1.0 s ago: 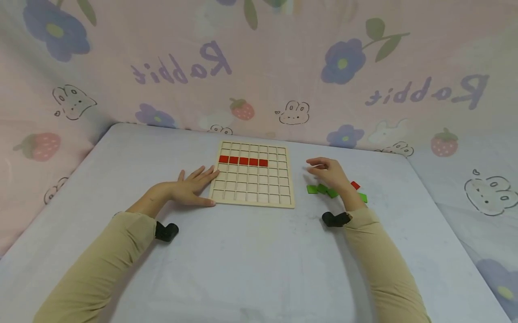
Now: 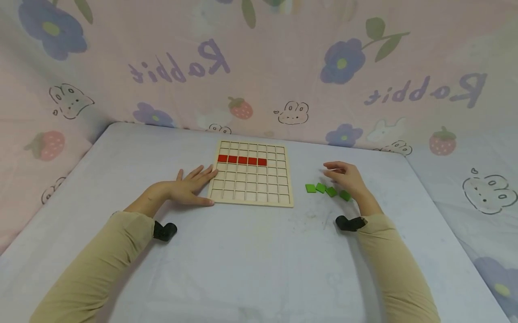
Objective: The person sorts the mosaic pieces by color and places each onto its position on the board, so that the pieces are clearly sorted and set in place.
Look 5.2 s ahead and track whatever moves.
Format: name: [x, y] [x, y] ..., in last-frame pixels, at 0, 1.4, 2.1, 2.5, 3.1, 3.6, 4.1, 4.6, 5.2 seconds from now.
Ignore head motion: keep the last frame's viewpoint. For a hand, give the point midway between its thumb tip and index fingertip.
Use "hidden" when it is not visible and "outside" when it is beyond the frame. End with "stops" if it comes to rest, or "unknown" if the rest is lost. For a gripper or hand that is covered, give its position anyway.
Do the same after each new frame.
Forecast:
red square mosaic tile: [353, 184] [353, 184] [353, 183] [353, 183] [353, 183] [350, 177] [344, 173] [336, 171] [328, 170]
right hand: [328, 168] [349, 175] [353, 181] [354, 183] [354, 182] [352, 177] [347, 172] [339, 170] [330, 169]

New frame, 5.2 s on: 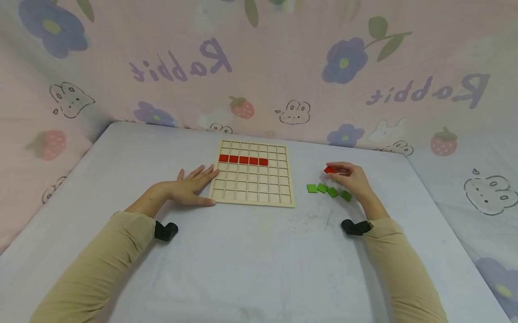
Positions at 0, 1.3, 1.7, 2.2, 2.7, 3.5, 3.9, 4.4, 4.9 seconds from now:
red square mosaic tile: [329, 170] [307, 162] [300, 162] [291, 160] [282, 158] [274, 161] stops
right hand: [331, 169] [309, 162] [301, 161] [292, 159] [282, 158] [277, 160] [279, 161] [278, 162] [286, 163]

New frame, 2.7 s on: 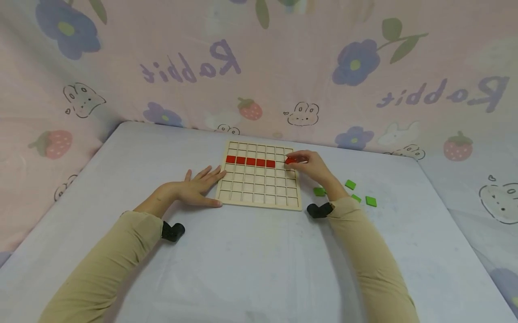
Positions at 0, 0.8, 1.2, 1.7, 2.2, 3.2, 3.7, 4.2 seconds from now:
red square mosaic tile: [290, 161] [281, 163] stops
right hand: [290, 160] [284, 162] [286, 163] [286, 164] [293, 165] [311, 176] [314, 182] [318, 189]

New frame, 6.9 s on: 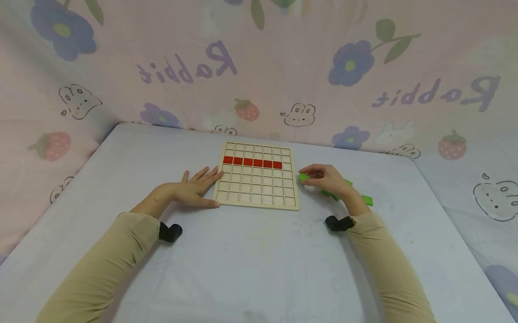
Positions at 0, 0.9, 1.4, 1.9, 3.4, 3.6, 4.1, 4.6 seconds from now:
green square mosaic tile: [303, 177] [279, 170] [267, 169] [259, 168] [235, 167] [232, 167] [228, 167] [227, 167]
right hand: [304, 177] [279, 171] [266, 169] [257, 169] [233, 167] stops

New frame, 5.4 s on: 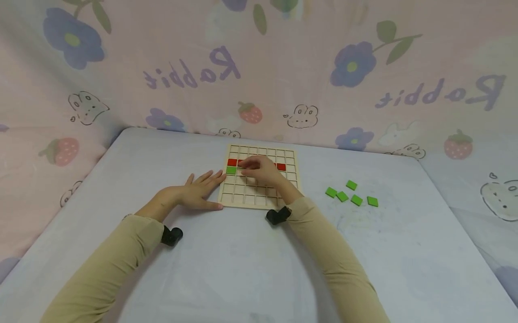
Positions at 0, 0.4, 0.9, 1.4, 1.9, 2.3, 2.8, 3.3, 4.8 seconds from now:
right hand: [241, 168] [249, 169] [258, 169] [264, 169] [272, 170] [280, 171] [290, 171] [301, 171] [320, 176]

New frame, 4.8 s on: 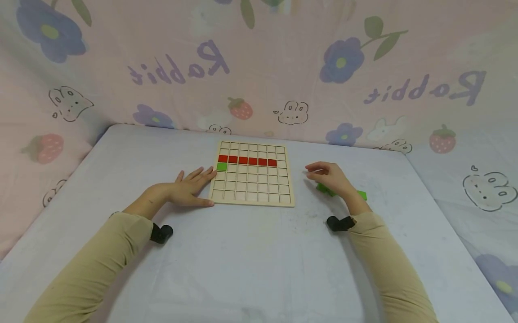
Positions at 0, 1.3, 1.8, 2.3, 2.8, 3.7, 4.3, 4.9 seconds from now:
green square mosaic tile: [321, 188] [321, 188] [321, 186] [322, 187] [320, 184] [313, 175] [301, 171] [291, 168]
right hand: [310, 172] [322, 179] [323, 186] [322, 187] [322, 183] [314, 175] [302, 171] [292, 168]

